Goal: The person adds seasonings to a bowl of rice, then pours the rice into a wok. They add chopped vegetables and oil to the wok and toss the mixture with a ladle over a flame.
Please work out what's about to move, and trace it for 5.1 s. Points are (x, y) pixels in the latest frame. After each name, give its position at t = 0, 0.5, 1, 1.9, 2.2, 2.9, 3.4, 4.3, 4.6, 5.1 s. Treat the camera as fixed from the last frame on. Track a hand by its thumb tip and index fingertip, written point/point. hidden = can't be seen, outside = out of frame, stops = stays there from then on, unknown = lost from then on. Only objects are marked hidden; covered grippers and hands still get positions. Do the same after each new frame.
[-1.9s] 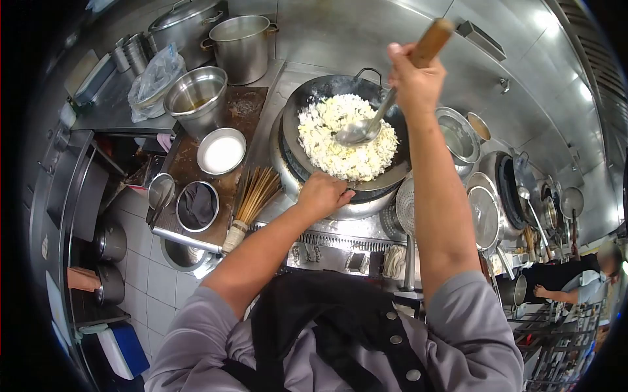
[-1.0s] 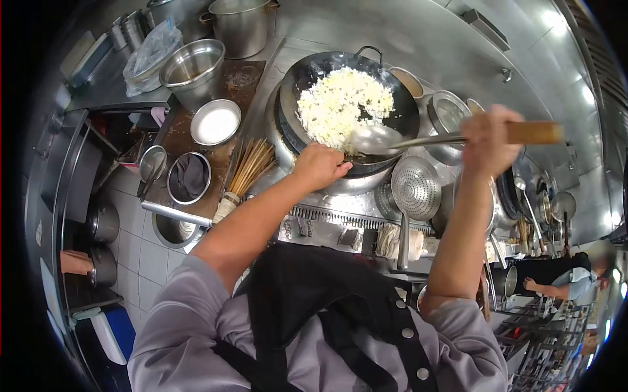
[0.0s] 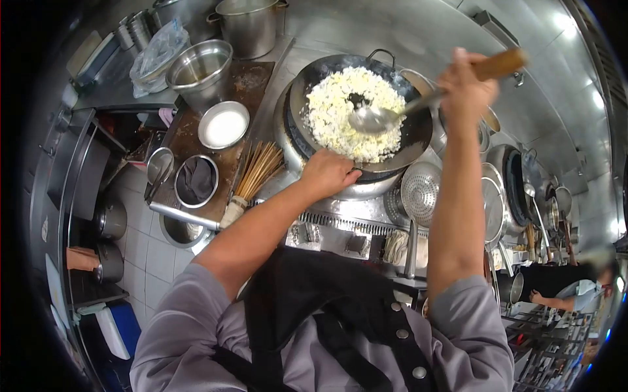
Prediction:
black wok: (361, 113) (368, 112) (375, 116) (357, 129) (360, 137) (355, 152) (357, 137) (353, 129) stops
steel ladle with wooden handle: (420, 103) (382, 157) (382, 157) (398, 117) (426, 124) (452, 96) (423, 121) (397, 114) (422, 118) (395, 117)
left hand: (359, 172)/(342, 171) (362, 174)/(346, 172) (363, 173)/(344, 170) (362, 213)/(343, 212) (361, 214)/(340, 211) (350, 242)/(330, 238) (363, 212)/(342, 210) (358, 211)/(340, 209) stops
right hand: (451, 61)/(453, 70) (366, 276)/(367, 270) (377, 278)/(386, 257) (477, 56)/(482, 71) (527, 46)/(530, 60) (552, 40)/(554, 55) (521, 45)/(524, 58) (451, 43)/(461, 55) (503, 28)/(504, 40) (453, 47)/(460, 57)

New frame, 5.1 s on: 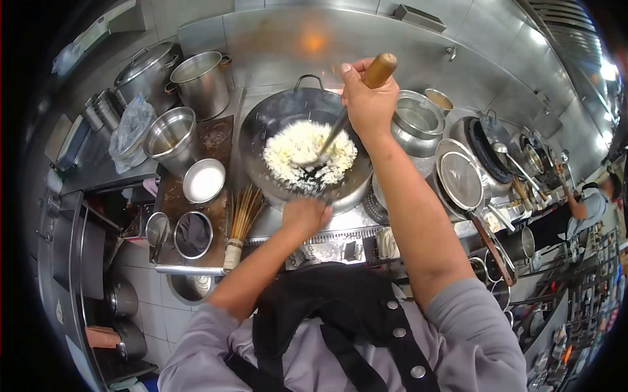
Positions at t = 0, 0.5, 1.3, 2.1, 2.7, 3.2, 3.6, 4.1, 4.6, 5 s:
black wok: (306, 149) (309, 168) (308, 135) stops
steel ladle with wooden handle: (338, 127) (354, 103) (375, 63) (333, 99) (357, 104) (367, 131) (352, 117) (332, 118) (329, 123) (342, 98)
left hand: (333, 212)/(317, 217) (332, 240)/(315, 243) (325, 185)/(314, 188) stops
right hand: (346, 56)/(355, 61) (369, 34)/(376, 41) outside (338, 55)/(346, 58) (373, 58)/(380, 64) (395, 92)/(402, 100) (359, 77)/(372, 84) (331, 75)/(342, 81) (337, 83)/(345, 85) (341, 60)/(349, 64)

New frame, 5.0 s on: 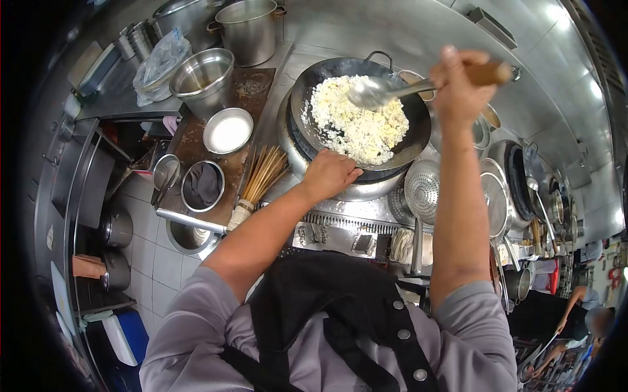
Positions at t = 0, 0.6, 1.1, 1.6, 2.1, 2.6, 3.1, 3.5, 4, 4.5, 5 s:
black wok: (360, 114) (363, 117) (369, 138) (371, 132) (363, 154) (360, 165) (366, 152) (368, 152) (362, 140) (361, 146) (360, 160)
steel ladle with wooden handle: (417, 87) (434, 125) (435, 144) (412, 134) (428, 111) (462, 109) (464, 136) (457, 142) (417, 149) (414, 123) (442, 104)
left hand: (360, 171)/(344, 171) (362, 172)/(345, 173) (376, 195)/(358, 197) (366, 206)/(346, 207) (357, 226)/(338, 225) (347, 246)/(329, 244) (361, 222)/(340, 219) (360, 223)/(340, 221) (366, 205)/(346, 204) (356, 224)/(339, 223) (351, 240)/(331, 240)
right hand: (429, 45)/(436, 53) (488, 70)/(492, 78) (481, 62)/(484, 70) (455, 61)/(460, 67) (457, 43)/(466, 50) (506, 27)/(508, 37) (505, 30)/(504, 44) (499, 25)/(499, 40) (455, 40)/(461, 53) (455, 46)/(462, 58) (484, 31)/(492, 45)

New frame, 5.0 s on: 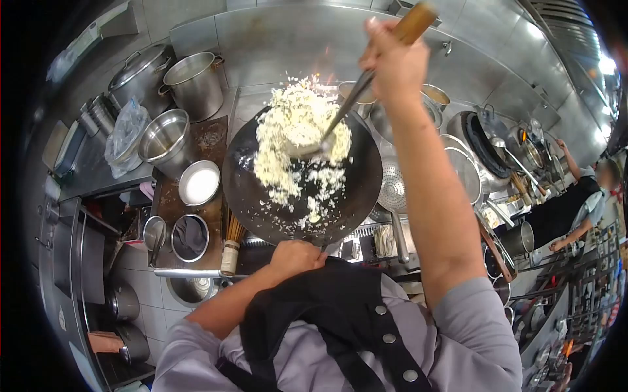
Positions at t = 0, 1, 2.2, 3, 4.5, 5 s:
black wok: (302, 171) (299, 137) (314, 140) (290, 133) (307, 147) (312, 145)
steel ladle with wooden handle: (347, 103) (381, 57) (365, 128) (328, 100) (346, 208) (344, 199)
left hand: (326, 245)/(309, 251) (319, 198)/(307, 197) (380, 283)/(381, 267) (317, 181)/(305, 186) (327, 200)/(312, 207) (329, 207)/(314, 212)
right hand: (362, 29)/(375, 36) outside (412, 82)/(415, 102) (357, 62)/(364, 69) (394, 268)/(387, 237) (379, 251)/(374, 223)

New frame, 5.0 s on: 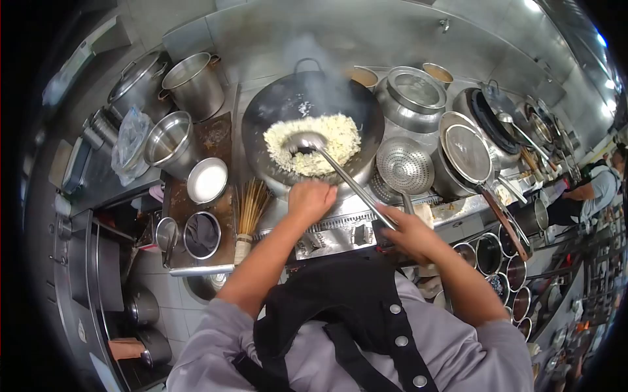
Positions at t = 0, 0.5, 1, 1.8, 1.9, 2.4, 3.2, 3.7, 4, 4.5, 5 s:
black wok: (313, 130) (315, 139) (314, 152) (311, 121) (315, 123) (340, 127) (324, 139) (316, 134) (316, 141) (313, 143) (311, 164)
steel ladle with wooden handle: (351, 182) (360, 180) (374, 171) (337, 138) (335, 165) (385, 179) (395, 178) (365, 183) (376, 162) (381, 172) (421, 220)
left hand: (336, 192)/(322, 199) (336, 204)/(321, 210) (336, 219)/(320, 224) (327, 165)/(315, 171) (327, 164)/(315, 171) (357, 192)/(343, 200) (344, 188)/(327, 195) (341, 190)/(325, 197) (336, 203)/(319, 209) (334, 191)/(320, 197) (344, 229)/(329, 233)
right hand: (390, 234)/(383, 205) (397, 237)/(391, 209) (407, 230)/(403, 204) (355, 169)/(356, 153) (365, 191)/(356, 171) (431, 221)/(421, 196) (428, 219)/(416, 197) (393, 205)/(384, 193) (415, 212)/(403, 194) (401, 248)/(405, 224) (423, 269)/(432, 252)

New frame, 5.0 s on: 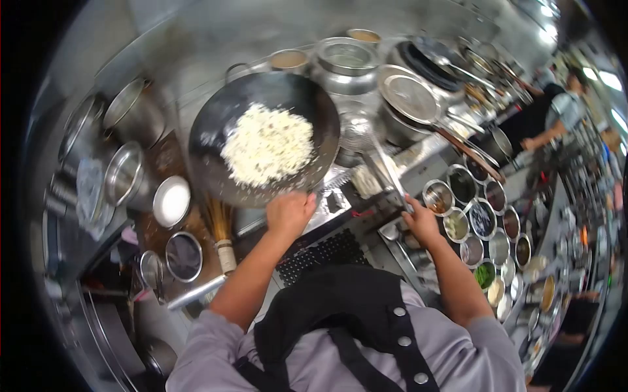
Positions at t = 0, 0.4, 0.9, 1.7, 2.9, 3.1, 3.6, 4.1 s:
black wok: (264, 139) (323, 190) (346, 212) (294, 205) (360, 191) (352, 177) (336, 197) (305, 199)
steel ladle with wooden handle: (386, 169) (405, 201) stops
small steel vegetable bowl: hidden (511, 359) (514, 368) (400, 270) (527, 372) hidden hidden hidden
oil squeeze bottle: (536, 267) (536, 267) (536, 267) (536, 267) (538, 272) (530, 270) (541, 201) (372, 199)
left hand: (315, 195)/(301, 204) (351, 247)/(335, 253) (359, 243)/(342, 244) (359, 258)/(346, 262) (363, 243)/(349, 250) (355, 240)/(344, 247) (367, 248)/(357, 256) (364, 251)/(352, 257)
right hand: (404, 213)/(406, 194) (414, 271)/(420, 257) (485, 371)/(494, 368) (444, 241)/(402, 265) (547, 273)/(554, 274) (541, 263)/(550, 258) (543, 223)/(555, 201) (393, 220)/(394, 199)

